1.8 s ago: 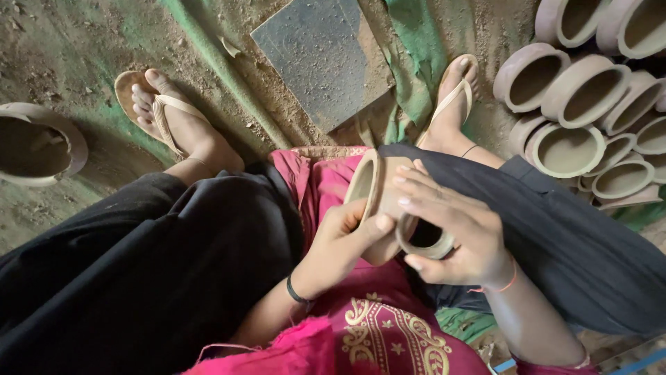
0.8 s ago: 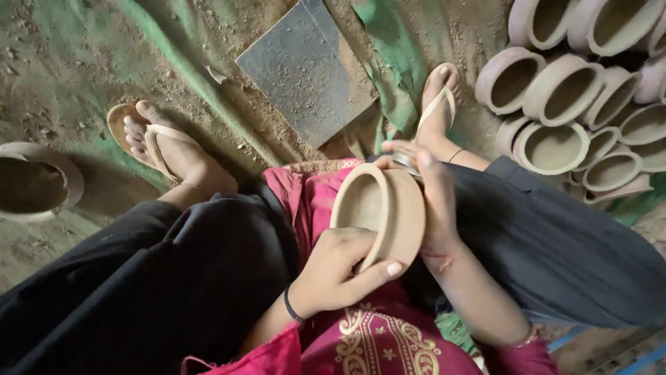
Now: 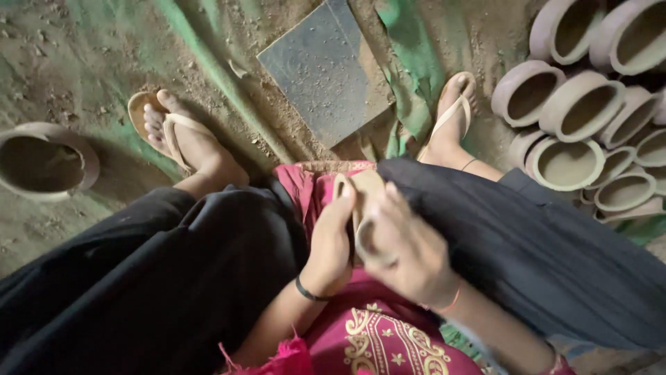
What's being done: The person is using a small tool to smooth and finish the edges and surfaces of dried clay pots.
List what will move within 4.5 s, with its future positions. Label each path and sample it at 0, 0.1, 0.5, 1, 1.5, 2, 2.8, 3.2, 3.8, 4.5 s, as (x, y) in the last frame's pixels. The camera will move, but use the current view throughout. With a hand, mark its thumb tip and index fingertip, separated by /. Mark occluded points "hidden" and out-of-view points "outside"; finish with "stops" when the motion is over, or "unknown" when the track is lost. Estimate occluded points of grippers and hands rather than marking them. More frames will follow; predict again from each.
small beige clay pot: (360, 203) (368, 201) (394, 238) (368, 189) (297, 159) (279, 142) (293, 118) (322, 81) (341, 97) (327, 102)
metal ring scraping tool: (376, 241) (370, 253) (373, 249) (377, 245) (337, 157) (363, 112) (411, 28) (362, 73) hidden hidden
left hand: (345, 194)/(366, 184) (344, 178)/(373, 181) (410, 287)/(392, 283) (328, 171)/(375, 168) (293, 173)/(300, 191) (266, 146)/(272, 135) (332, 124)/(318, 130) (351, 98)/(349, 97) (344, 130)/(344, 126) (344, 129)/(354, 103)
right hand: (364, 241)/(380, 206) (359, 255)/(375, 219) (402, 182)/(378, 189) (359, 249)/(383, 207) (333, 164)/(320, 138) (306, 61)/(297, 27) (409, 31)/(405, 16) (379, 70)/(359, 54) (307, 55)/(291, 60) (296, 77)/(289, 78)

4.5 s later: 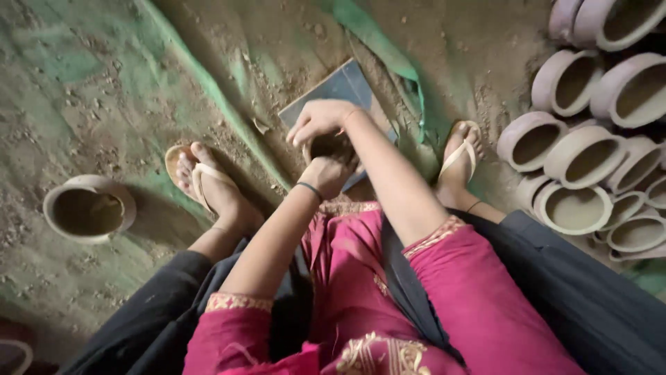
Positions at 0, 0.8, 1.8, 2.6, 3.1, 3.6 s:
small beige clay pot: (333, 149) (338, 151) (323, 163) (333, 132) (325, 144) (326, 137)
metal ring scraping tool: hidden hidden hidden hidden (322, 112) (350, 109)
left hand: (350, 171)/(359, 147) (340, 181)/(356, 163) (347, 172)/(354, 149) (334, 121)/(339, 112) (307, 126)/(306, 107) (300, 127)/(302, 107)
right hand: (302, 131)/(297, 129) (311, 139)/(305, 135) (305, 172)/(295, 166) (361, 123)/(368, 107) (316, 125)/(311, 99) (339, 123)/(337, 96)

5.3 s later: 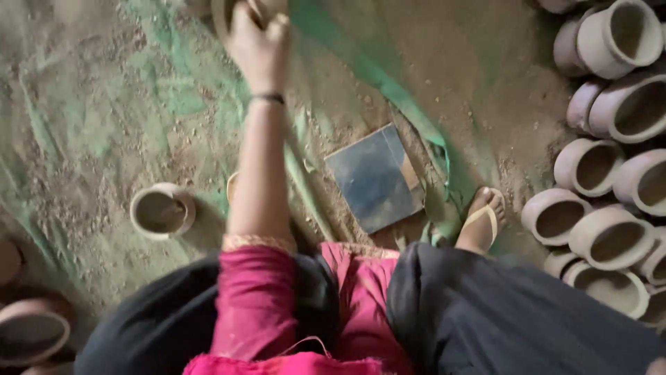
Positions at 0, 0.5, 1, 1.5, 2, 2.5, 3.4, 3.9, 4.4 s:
small beige clay pot: (248, 12) outside hidden hidden hidden hidden hidden hidden hidden
metal ring scraping tool: hidden hidden hidden hidden hidden (447, 296) (450, 287) (452, 282) (464, 286)
larger pinkish clay pot: (612, 237) (612, 237) (612, 237) (612, 237) (488, 233) (436, 271) (468, 286) (414, 272) (410, 284)

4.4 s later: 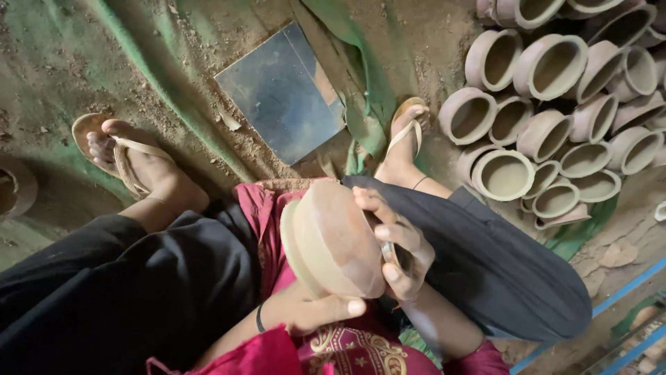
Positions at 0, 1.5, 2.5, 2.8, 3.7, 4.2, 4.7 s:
metal ring scraping tool: (395, 256) (363, 195) (417, 259) (412, 237) (414, 261) (405, 240) (402, 282)
larger pinkish clay pot: (333, 240) (368, 258) (353, 273) (357, 267) (348, 247) (350, 259) (337, 239)
left hand: (360, 310)/(375, 271) (378, 331)/(391, 306) (391, 336)/(404, 321) (380, 315)/(391, 300) (343, 301)/(366, 244) (371, 298)/(396, 256) (316, 284)/(346, 236)
right hand: (388, 265)/(381, 228) (389, 189)/(346, 197) (447, 280)/(406, 243) (443, 246)/(396, 218) (419, 288)/(399, 236) (432, 258)/(381, 215) (389, 309)/(393, 246)

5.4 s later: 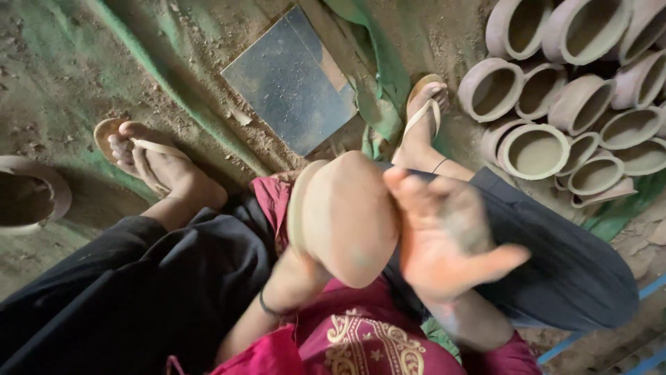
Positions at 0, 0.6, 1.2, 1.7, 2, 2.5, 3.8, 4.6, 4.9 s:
metal ring scraping tool: (425, 256) (442, 243) (433, 244) (406, 285) (400, 281) (437, 237) (356, 261) (350, 243) (351, 242)
larger pinkish clay pot: (344, 219) (338, 238) (358, 250) (353, 228) (354, 231) (357, 222) (356, 219) (351, 214) (353, 215)
left hand: (353, 262)/(359, 223) (285, 210)/(349, 192) (296, 264)/(344, 229) (288, 206)/(340, 195) (296, 228)/(347, 206) (305, 233)/(353, 193) (328, 234)/(344, 246) (324, 224)/(344, 240) (324, 223)/(340, 243)
right hand: (515, 258)/(433, 197) (463, 270)/(432, 207) (436, 269)/(423, 216) (394, 315)/(403, 240) (392, 311)/(391, 246) (439, 246)/(430, 199) (335, 263)/(369, 216) (335, 243)/(344, 209) (333, 243)/(343, 206)

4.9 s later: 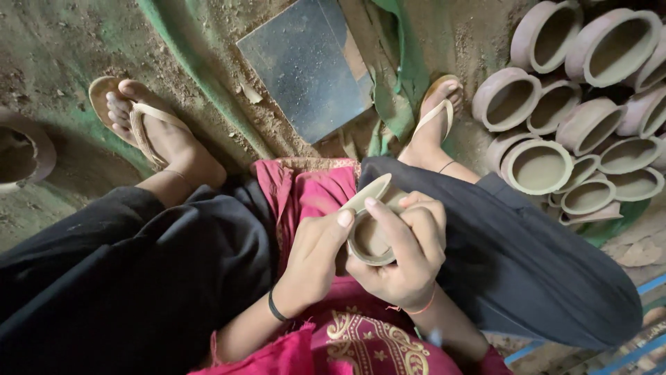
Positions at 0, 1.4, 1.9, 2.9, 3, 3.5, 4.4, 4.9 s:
metal ring scraping tool: (375, 239) (377, 243) (428, 256) (378, 223) (366, 223) (363, 224) (361, 215) (383, 235)
larger pinkish clay pot: (377, 210) (365, 201) (366, 201) (367, 193) (363, 191) (353, 193) (341, 185) (322, 174)
left hand: (344, 215)/(355, 238) (319, 166)/(328, 203) (307, 157)/(329, 176) (337, 196)/(331, 220) (326, 195)/(325, 221) (332, 193)/(334, 220) (322, 183)/(331, 199) (291, 170)/(301, 197)
right hand: (353, 236)/(373, 201) (350, 243)/(382, 205) (421, 234)/(432, 216) (343, 223)/(394, 179) (336, 223)/(380, 182) (335, 221)/(364, 186) (339, 214)/(356, 179) (351, 234)/(389, 187)

